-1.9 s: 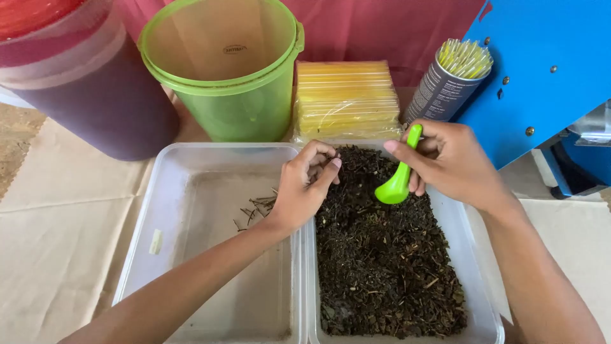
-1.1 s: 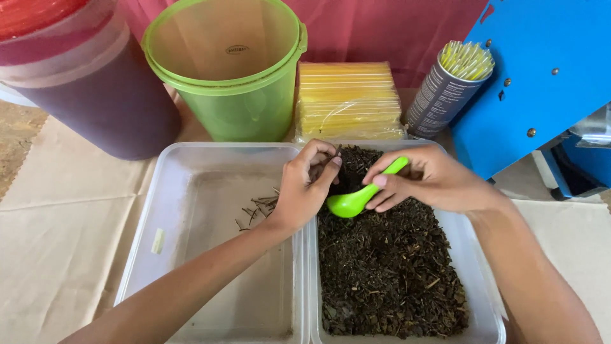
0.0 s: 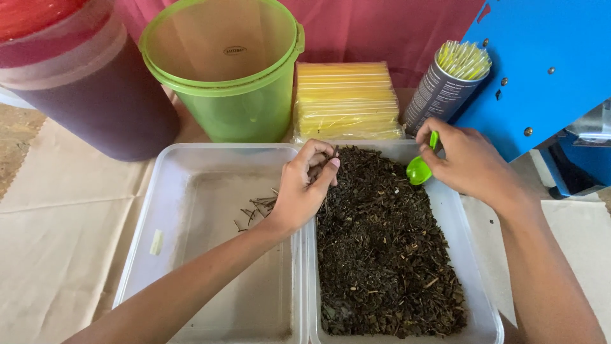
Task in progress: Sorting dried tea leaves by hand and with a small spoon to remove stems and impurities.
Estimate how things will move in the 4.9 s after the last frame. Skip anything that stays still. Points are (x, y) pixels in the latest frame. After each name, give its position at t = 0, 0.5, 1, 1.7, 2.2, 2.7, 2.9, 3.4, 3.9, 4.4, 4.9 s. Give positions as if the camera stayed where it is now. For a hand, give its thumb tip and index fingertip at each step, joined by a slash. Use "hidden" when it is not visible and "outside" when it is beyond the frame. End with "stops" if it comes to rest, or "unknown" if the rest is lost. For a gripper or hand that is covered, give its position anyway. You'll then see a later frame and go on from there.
small green plastic spoon: (425, 161) (401, 143) (374, 153) (365, 216) (362, 197) (408, 148) (426, 148) (412, 165) (405, 160) stops
small bunch of tea stems: (326, 161) (327, 158) (324, 155) (327, 158) (324, 158) (328, 164) (327, 168) (331, 163) (339, 156) (325, 148) (324, 150)
left hand: (337, 163)/(336, 160) (333, 159)/(339, 156) (331, 154)/(335, 149) (336, 162)/(339, 156) (327, 155)/(337, 151) (338, 165)/(340, 160) (340, 168)/(343, 162) (341, 166)/(347, 162) (349, 158)/(356, 154) (333, 144)/(338, 143) (333, 146)/(339, 146)
right hand: (422, 152)/(424, 149) (402, 147)/(397, 134) (385, 166)/(369, 154) (369, 223)/(354, 212) (368, 196)/(357, 194) (414, 146)/(412, 144) (431, 141)/(432, 140) (407, 162)/(408, 138) (389, 149)/(390, 137) (342, 203)/(336, 194) (339, 191)/(333, 185)

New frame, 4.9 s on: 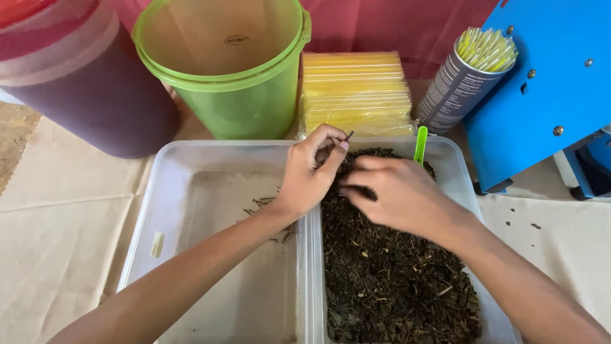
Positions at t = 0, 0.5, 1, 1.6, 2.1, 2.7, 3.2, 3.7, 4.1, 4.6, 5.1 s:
small bunch of tea stems: (332, 148) (340, 155) (343, 159) (344, 165) (347, 165) (345, 165) (348, 160) (343, 160) (341, 158) (341, 157) (332, 159)
left hand: (342, 143)/(349, 144) (353, 157)/(357, 154) (357, 158)/(363, 156) (361, 163)/(368, 159) (361, 166)/(368, 159) (360, 162)/(368, 155) (366, 161)/(368, 148) (361, 158)/(366, 154) (360, 156)/(364, 149) (358, 155)/(362, 150) (354, 148)/(359, 150)
right hand: (348, 191)/(341, 184) (372, 178)/(362, 168) (374, 163)/(369, 148) (378, 160)/(368, 157) (380, 163)/(370, 157) (380, 163)/(366, 154) (379, 160)/(368, 154) (386, 151)/(373, 139) (391, 164)/(386, 154) (398, 156)/(374, 142) (382, 158)/(375, 151)

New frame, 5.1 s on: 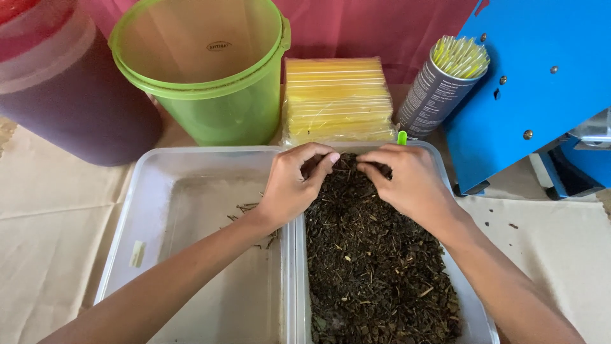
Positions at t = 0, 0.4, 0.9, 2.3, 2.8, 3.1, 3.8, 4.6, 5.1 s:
left hand: (334, 154)/(340, 155) (335, 153)/(340, 153) (333, 153)/(338, 155) (341, 161)/(344, 162) (341, 163)/(343, 162) (341, 164)/(346, 160) (339, 160)/(345, 159) (339, 163)/(345, 160) (339, 166)/(342, 165)
right hand: (363, 163)/(357, 156) (349, 170)/(342, 157) (355, 167)/(353, 159) (353, 176)/(344, 160) (358, 166)/(349, 160) (356, 167)/(348, 162) (359, 165)/(355, 156) (357, 163)/(352, 159) (356, 168)/(346, 165)

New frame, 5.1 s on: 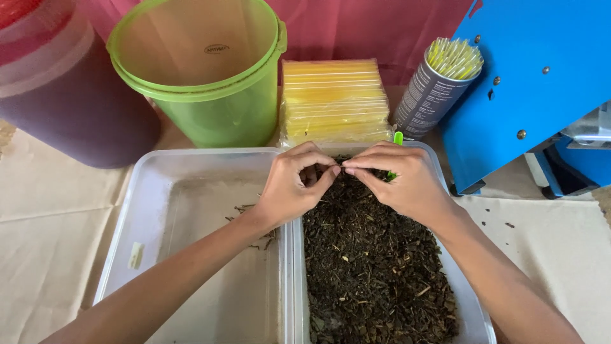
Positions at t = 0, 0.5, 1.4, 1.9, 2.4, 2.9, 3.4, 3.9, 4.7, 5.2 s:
right hand: (352, 169)/(342, 166) (351, 169)/(343, 166) (348, 173)/(346, 167) (356, 154)/(358, 157) (341, 185)/(340, 168) (347, 170)/(342, 164) (345, 176)/(340, 162) (343, 190)/(340, 188) (352, 174)/(345, 162) (361, 157)/(353, 144)

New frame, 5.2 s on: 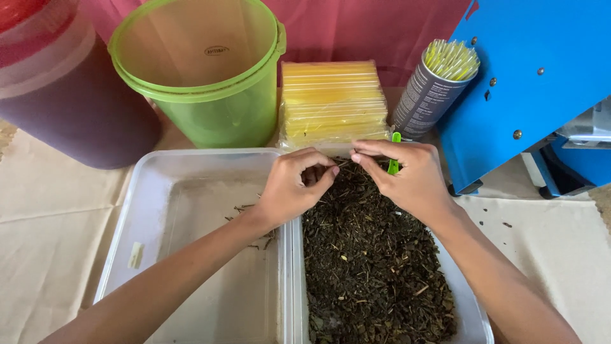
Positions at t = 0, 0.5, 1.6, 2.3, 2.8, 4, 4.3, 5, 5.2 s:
small green plastic spoon: (393, 164) (393, 164) (393, 164) (386, 160) (400, 153) (381, 162) (385, 174) (388, 196) (386, 199)
right hand: (360, 156)/(352, 144) (346, 177)/(338, 175) (354, 161)/(352, 159) (381, 159)/(398, 149) (400, 143)/(406, 142) (381, 172)/(392, 173) (383, 182)/(399, 189) (374, 182)/(382, 190) (371, 184)/(380, 192)

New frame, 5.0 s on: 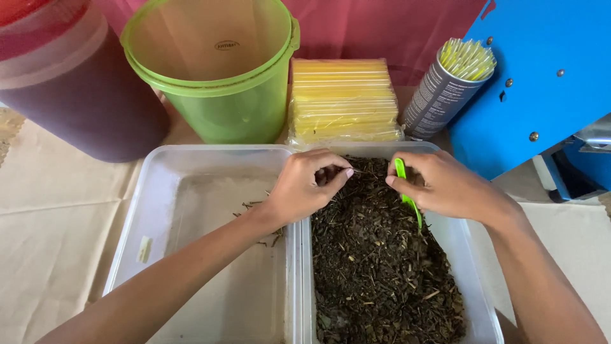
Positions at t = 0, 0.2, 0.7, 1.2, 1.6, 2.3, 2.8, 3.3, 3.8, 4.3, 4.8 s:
small green plastic spoon: (408, 196) (406, 199) (407, 192) (423, 150) (419, 155) (412, 159) (408, 160) (404, 157) (406, 156) (405, 158) (403, 161)
right hand: (385, 182)/(393, 190) (382, 183)/(391, 192) (386, 175)/(393, 181) (416, 139)/(413, 124) (419, 133)/(415, 135) (408, 137)/(407, 140) (401, 140)/(400, 144) (397, 142)/(393, 147) (393, 144)/(391, 147) (391, 147)/(388, 151) (387, 152)/(383, 154)

